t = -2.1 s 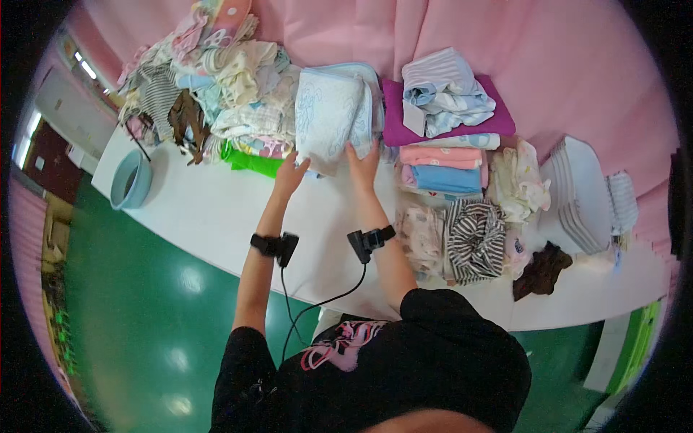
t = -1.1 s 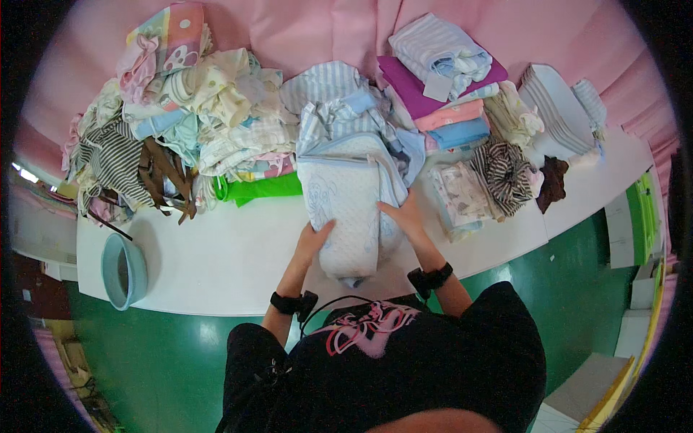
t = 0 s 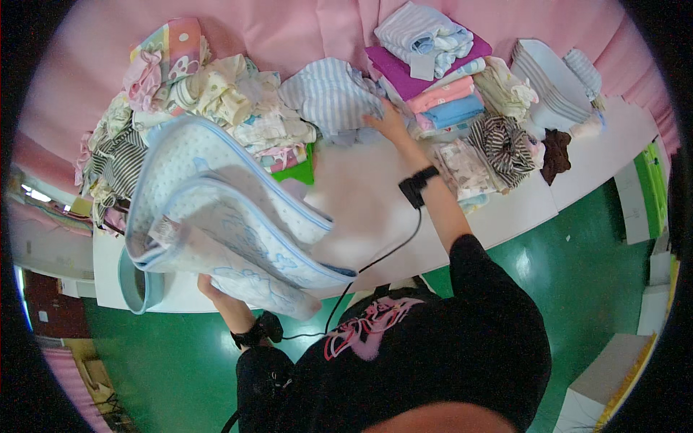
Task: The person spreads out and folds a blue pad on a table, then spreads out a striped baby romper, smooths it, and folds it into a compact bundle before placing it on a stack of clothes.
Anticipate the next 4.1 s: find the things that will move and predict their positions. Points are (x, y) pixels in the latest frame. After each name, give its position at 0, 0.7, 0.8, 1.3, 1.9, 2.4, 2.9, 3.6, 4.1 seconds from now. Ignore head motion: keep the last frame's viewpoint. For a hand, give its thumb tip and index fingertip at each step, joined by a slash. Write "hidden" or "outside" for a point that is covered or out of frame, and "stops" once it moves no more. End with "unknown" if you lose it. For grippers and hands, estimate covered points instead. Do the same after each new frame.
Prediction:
blue pad with white patterned side: (222, 222) (236, 234) (238, 228) (261, 236) (237, 294) (375, 395) (597, 184) (621, 137) (622, 111)
blue and white striped baby rompers: (330, 100) (330, 140) (336, 168) (349, 160) (470, 240) (615, 297) (648, 274) (667, 177) (619, 140)
left hand: (229, 276)/(204, 257) (220, 272)/(221, 247) (221, 263)/(226, 238) (231, 241)/(240, 217) (307, 201)/(321, 180) (465, 231)/(472, 209) (587, 187)/(592, 183) (627, 122)/(625, 118) (623, 120)/(620, 112)
right hand: (363, 119)/(380, 96) (344, 177)/(349, 176) (365, 222)/(367, 219) (362, 137)/(359, 122) (492, 293)/(488, 271) (596, 309)/(607, 287) (649, 283)/(654, 285) unknown

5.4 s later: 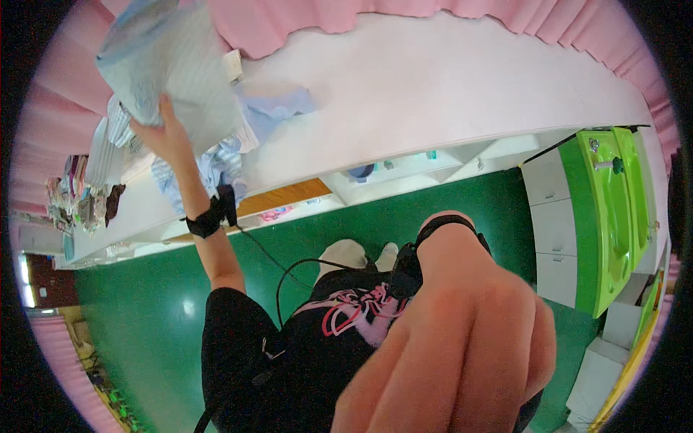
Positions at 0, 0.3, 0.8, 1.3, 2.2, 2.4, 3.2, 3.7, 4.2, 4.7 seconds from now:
blue pad with white patterned side: (173, 76) (355, 80) (387, 108) (412, 99) (394, 88) (404, 93) (430, 91) (429, 96) (431, 93) (442, 4)
left hand: (165, 96)/(144, 100) (340, 64)/(319, 61) (392, 111)/(367, 106) (351, 99)/(352, 106) (379, 99)/(374, 95) (321, 132)/(322, 134) (327, 109)/(309, 104) (323, 88)/(306, 89) (331, 69)/(319, 73) (297, 51)/(290, 46)
right hand: (534, 365)/(494, 426) (604, 277)/(593, 316) (418, 118)/(425, 117) (444, 76)/(445, 77) (456, 61)/(447, 56) (495, 75)/(501, 72) (525, 87)/(527, 86) (520, 77)/(521, 79) (520, 62)/(523, 62) (563, 55)/(561, 48)

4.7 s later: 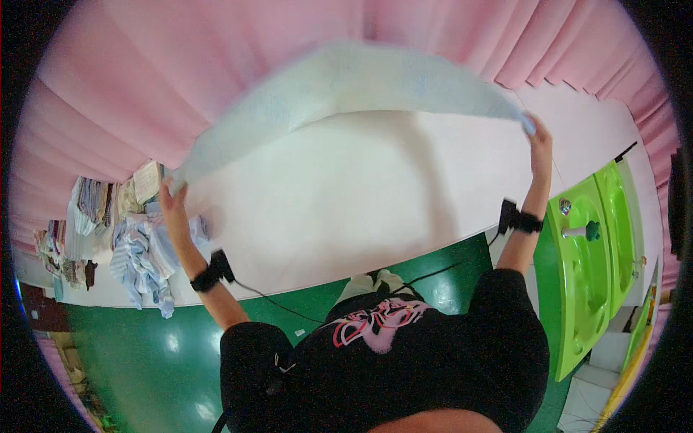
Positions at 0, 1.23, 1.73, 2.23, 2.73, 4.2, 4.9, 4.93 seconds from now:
blue pad with white patterned side: (346, 81) (377, 198) (369, 186) (376, 54) (380, 208) (394, 185) (381, 194) (381, 194)
left hand: (180, 189)/(174, 183) (240, 239)/(239, 234) (232, 161)/(233, 167) (175, 168)/(167, 152) (262, 241)/(260, 233) (239, 173)/(230, 174) (253, 179)/(248, 181) (251, 179)/(247, 182)
right hand: (523, 127)/(522, 115) (511, 183)/(509, 178) (479, 114)/(482, 119) (551, 111)/(545, 103) (500, 201)/(497, 190) (525, 145)/(525, 142) (492, 140)/(496, 138) (491, 139)/(495, 138)

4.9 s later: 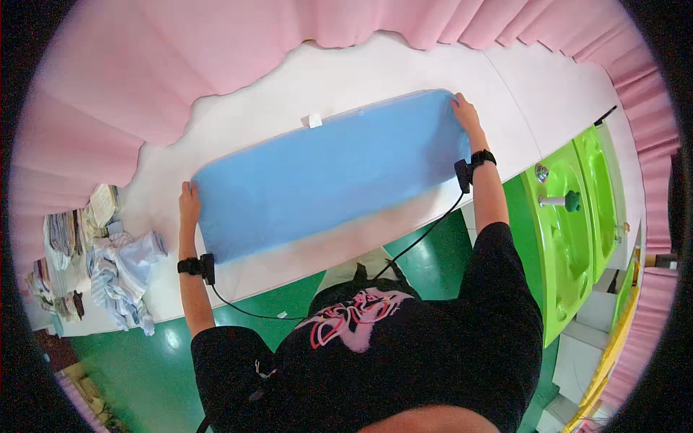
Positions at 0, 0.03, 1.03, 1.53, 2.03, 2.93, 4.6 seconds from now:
blue pad with white patterned side: (330, 175) (330, 175) (322, 170) (323, 172) (326, 173) (336, 166) (355, 143)
left hand: (196, 183)/(193, 186) (195, 184)/(192, 187) (200, 187)/(191, 183) (200, 193)/(191, 188) (291, 225)/(279, 203) (211, 256)/(208, 257) (413, 135)/(422, 110)
right hand: (452, 101)/(456, 98) (450, 100)/(454, 98) (446, 91)/(452, 91) (444, 92)/(451, 91) (362, 182)/(357, 156) (454, 147)/(462, 130) (440, 161)/(448, 143)

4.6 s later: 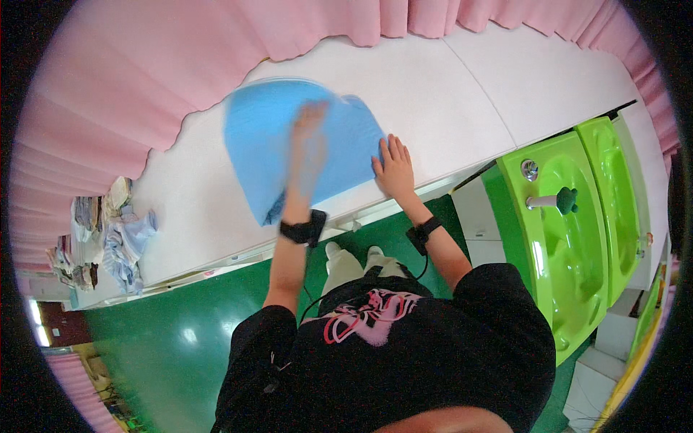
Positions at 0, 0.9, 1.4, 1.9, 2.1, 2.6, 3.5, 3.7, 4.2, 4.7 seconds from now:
blue pad with white patterned side: (292, 146) (315, 156) (316, 153) (316, 153) (320, 159) (326, 160) (299, 158) (295, 161) stops
left hand: (318, 132)/(324, 108) (370, 167)/(371, 146) (332, 174)/(320, 157) (275, 189)/(255, 181) (282, 193)/(268, 191) (274, 174)/(257, 159) (249, 174)/(264, 171) (266, 177)/(259, 175) (281, 183)/(267, 166) (297, 198)/(288, 177)
right hand: (376, 159)/(386, 141) (383, 159)/(384, 142) (379, 165)/(379, 146) (377, 163)/(377, 145) (386, 160)/(384, 139) (391, 155)/(395, 135) (272, 198)/(273, 194) (264, 209)/(268, 201) (298, 186)/(294, 162) (291, 158)/(288, 134)

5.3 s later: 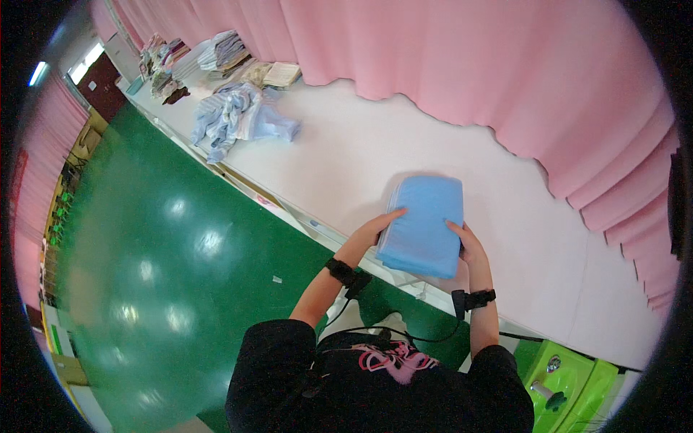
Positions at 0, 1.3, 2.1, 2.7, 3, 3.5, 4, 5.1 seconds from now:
blue pad with white patterned side: (423, 225) (196, 159) (181, 120) (183, 63) (213, 37) (218, 42) stops
blue and white striped baby rompers: (233, 117) (233, 117) (233, 117) (233, 117) (233, 117) (233, 117) (232, 116) (247, 122)
left hand: (406, 210)/(409, 218) (178, 171)/(186, 171) (167, 133)/(179, 133) (173, 75)/(180, 75) (202, 44)/(209, 43) (202, 48)/(206, 47) (206, 109)/(214, 107) (235, 127)/(234, 121)
right hand: (449, 223)/(447, 218) (205, 151)/(214, 147) (186, 116)/(193, 109) (188, 61)/(197, 56) (224, 38)/(232, 34) (230, 42)/(242, 37) (242, 116)/(250, 111) (252, 131)/(257, 124)

